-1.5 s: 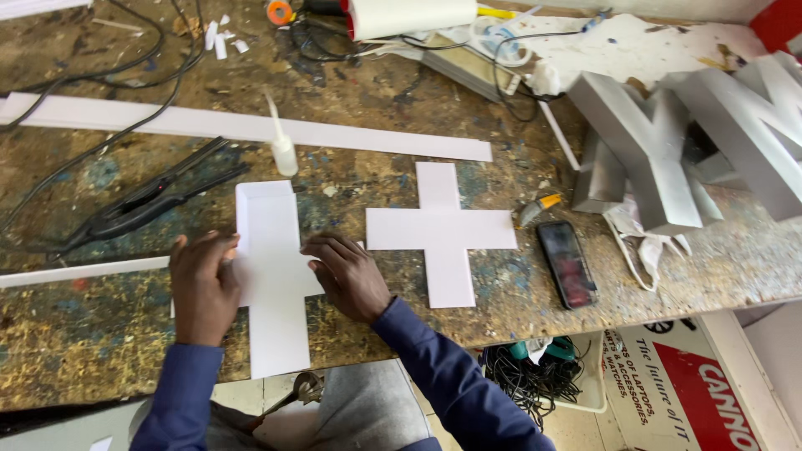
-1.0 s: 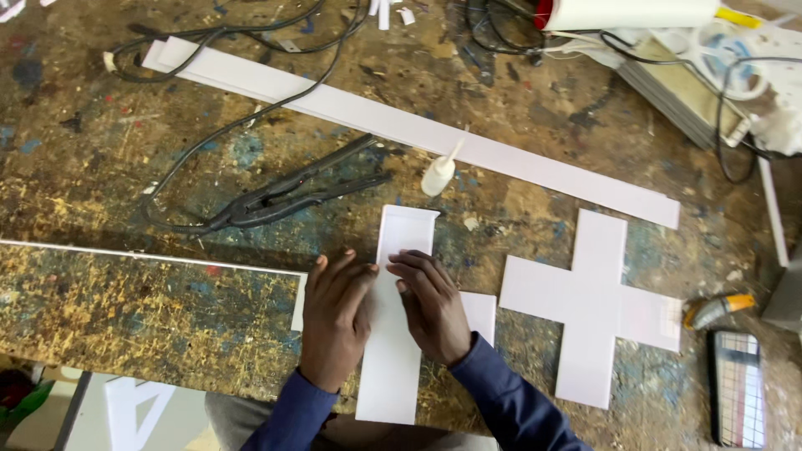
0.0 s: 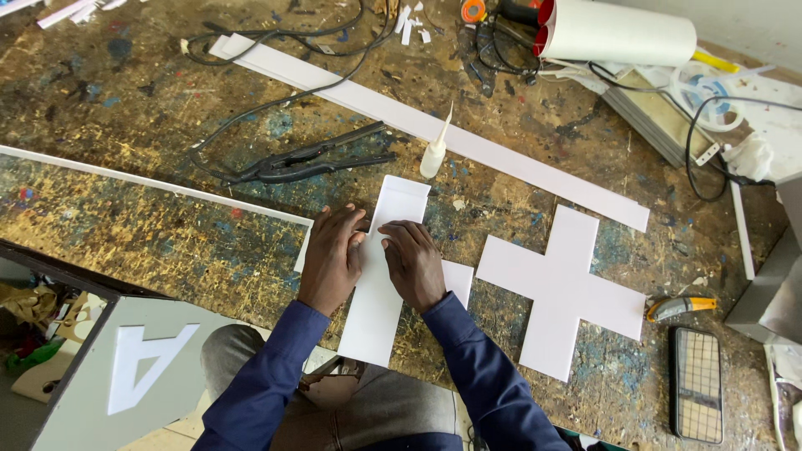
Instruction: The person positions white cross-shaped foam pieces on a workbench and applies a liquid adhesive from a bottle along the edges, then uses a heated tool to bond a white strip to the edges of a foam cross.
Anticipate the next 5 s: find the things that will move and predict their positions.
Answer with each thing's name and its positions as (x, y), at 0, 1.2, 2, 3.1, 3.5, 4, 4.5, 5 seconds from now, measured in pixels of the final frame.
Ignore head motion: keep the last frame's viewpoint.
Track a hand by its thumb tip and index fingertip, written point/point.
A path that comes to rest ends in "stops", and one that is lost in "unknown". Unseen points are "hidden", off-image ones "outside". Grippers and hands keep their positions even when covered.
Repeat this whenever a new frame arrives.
long narrow white strip: (169, 187) (166, 184) (142, 180) (184, 189) (166, 188) (160, 190) (161, 211) (145, 223)
white foam cross: (382, 272) (381, 273) (382, 274) (377, 264) (377, 268) (381, 269) (388, 267) (394, 260)
left hand: (361, 233)/(363, 213) (360, 233)/(364, 214) (358, 233)/(368, 218) (301, 232)/(313, 222) (306, 241)/(315, 223) (313, 245)/(314, 225) (314, 247)/(315, 226) (309, 243)/(316, 228)
right hand: (385, 239)/(379, 231) (371, 224)/(366, 224) (373, 235)/(366, 233) (367, 236)/(368, 236) (371, 238)/(367, 232) (374, 238)/(364, 225) (381, 232)/(376, 227) (374, 180)/(364, 175)

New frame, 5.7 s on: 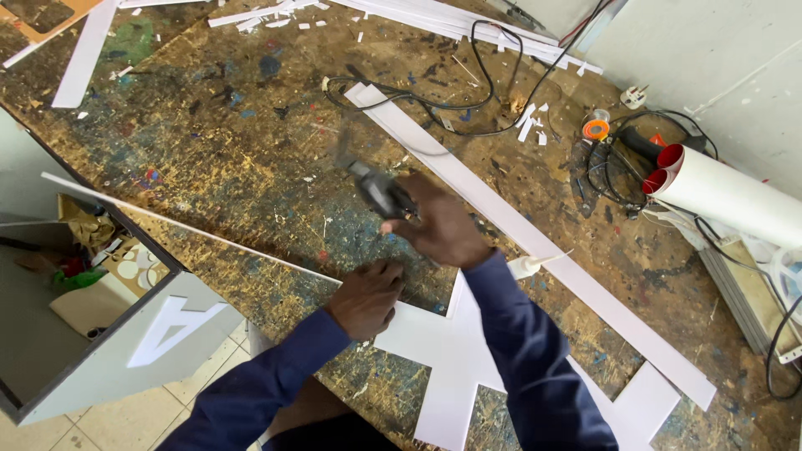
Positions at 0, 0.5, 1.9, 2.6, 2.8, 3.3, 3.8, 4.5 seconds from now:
black heated flat iron: (382, 194) (473, 262) (424, 317) (419, 316) (416, 311) (420, 316) (414, 307) (411, 304)
long narrow white strip: (232, 244) (214, 253) (214, 253) (216, 255) (218, 256) (219, 258) stops
left hand: (392, 306)/(395, 291) (389, 295)/(392, 294) (371, 302)/(390, 281) (390, 316)/(393, 279) (390, 317)/(391, 284) (384, 310)/(388, 289) stops
right hand: (383, 223)/(389, 187) (442, 302)/(454, 245) (390, 323)/(413, 287) (387, 322)/(412, 286) (385, 323)/(411, 285) (388, 317)/(406, 285) (381, 310)/(403, 281) (379, 308)/(400, 278)

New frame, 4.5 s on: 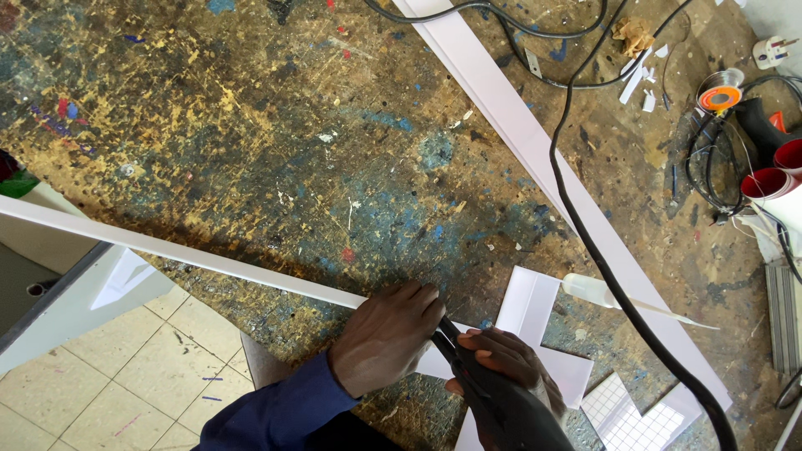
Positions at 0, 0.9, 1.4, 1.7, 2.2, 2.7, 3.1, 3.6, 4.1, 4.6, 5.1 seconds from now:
black heated flat iron: (494, 391) (494, 392) (493, 393) (492, 392) (498, 379) (492, 368) (496, 366) stops
long narrow white strip: (207, 261) (201, 259) (199, 260) (200, 258) (174, 254) (161, 256) (168, 264) (176, 272) (176, 285) (175, 278) (179, 283)
left hand: (415, 333)/(429, 322) (414, 338)/(432, 316) (421, 336)/(433, 316) (426, 337)/(435, 314) (426, 339)/(436, 311) (426, 326)/(449, 299) (434, 334)/(448, 308) (428, 334)/(457, 284) (428, 343)/(444, 306) (428, 332)/(433, 298) (421, 341)/(425, 308)
right hand: (442, 379)/(480, 351) (441, 373)/(480, 349) (439, 380)/(479, 353) (439, 377)/(479, 349) (445, 371)/(469, 344) (453, 372)/(464, 349) (456, 379)/(482, 363) (452, 384)/(479, 370) (445, 387)/(477, 363) stops

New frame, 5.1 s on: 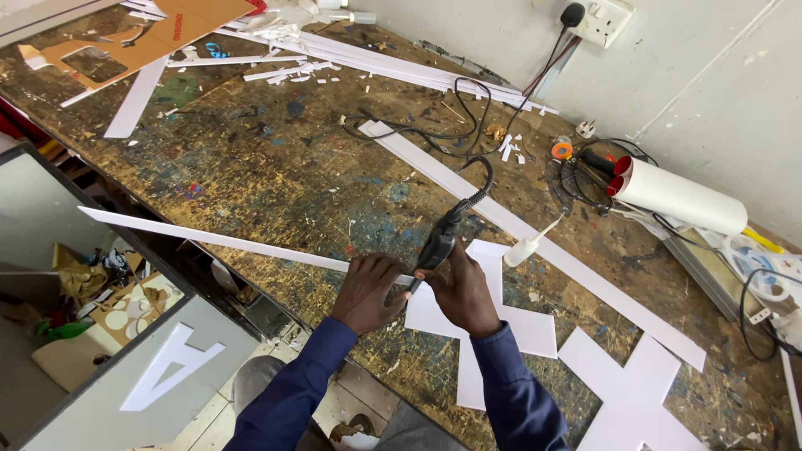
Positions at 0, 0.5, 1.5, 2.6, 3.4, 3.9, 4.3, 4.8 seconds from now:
left hand: (406, 292)/(406, 270) (393, 279)/(397, 269) (387, 275)/(393, 266) (400, 279)/(394, 271) (394, 276)/(395, 274) (407, 285)/(399, 272) stops

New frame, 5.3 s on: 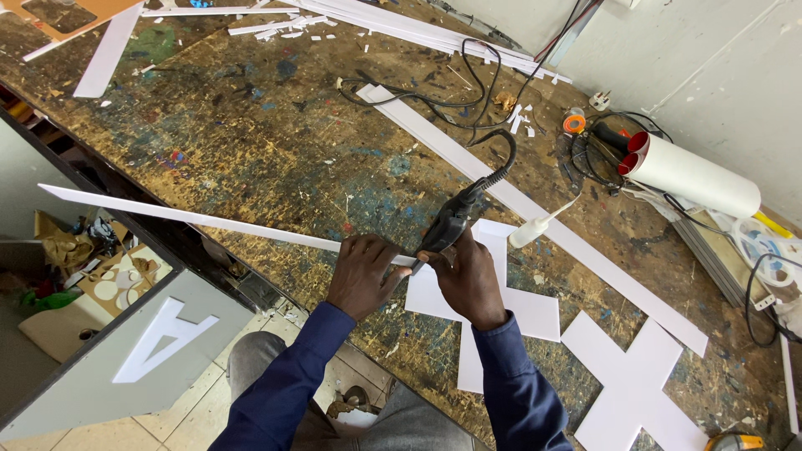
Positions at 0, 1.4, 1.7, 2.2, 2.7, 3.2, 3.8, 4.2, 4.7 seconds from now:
long narrow white strip: (231, 225) (231, 225) (230, 224) (232, 228) (215, 253) (206, 264) (199, 296) (202, 321) (206, 317)
left hand: (408, 267)/(398, 252) (406, 265)/(399, 253) (390, 259)/(395, 248) (368, 258)/(376, 247) (365, 264)/(374, 258) (366, 268)/(375, 262) (370, 272)/(378, 265) (371, 277)/(379, 269) (426, 277)/(422, 250)
right hand: (421, 250)/(435, 231) (424, 249)/(437, 227) (423, 247)/(437, 226) (417, 252)/(436, 224) (418, 254)/(439, 217) (420, 253)/(441, 212) (421, 252)/(436, 224) stops

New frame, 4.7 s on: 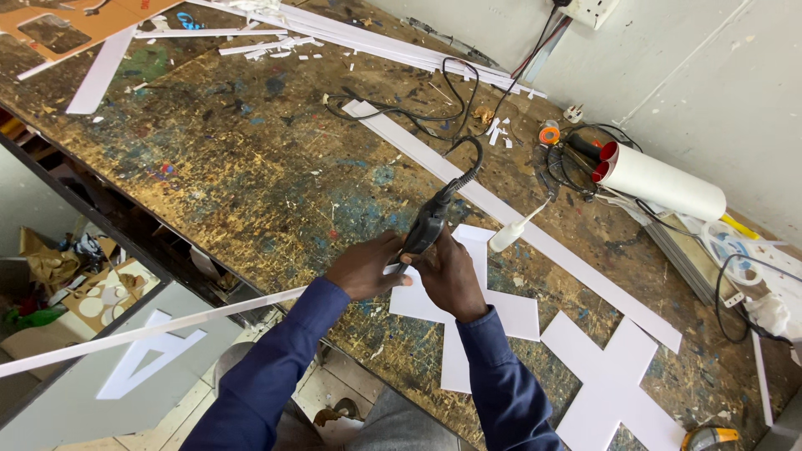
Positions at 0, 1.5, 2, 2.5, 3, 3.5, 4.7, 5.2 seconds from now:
long narrow white strip: (194, 319) (206, 311) stops
left hand: (409, 278)/(405, 253) (424, 259)/(431, 221) (424, 258)/(430, 219) (422, 257)/(430, 215) (421, 257)/(430, 214) (422, 255)/(428, 214) stops

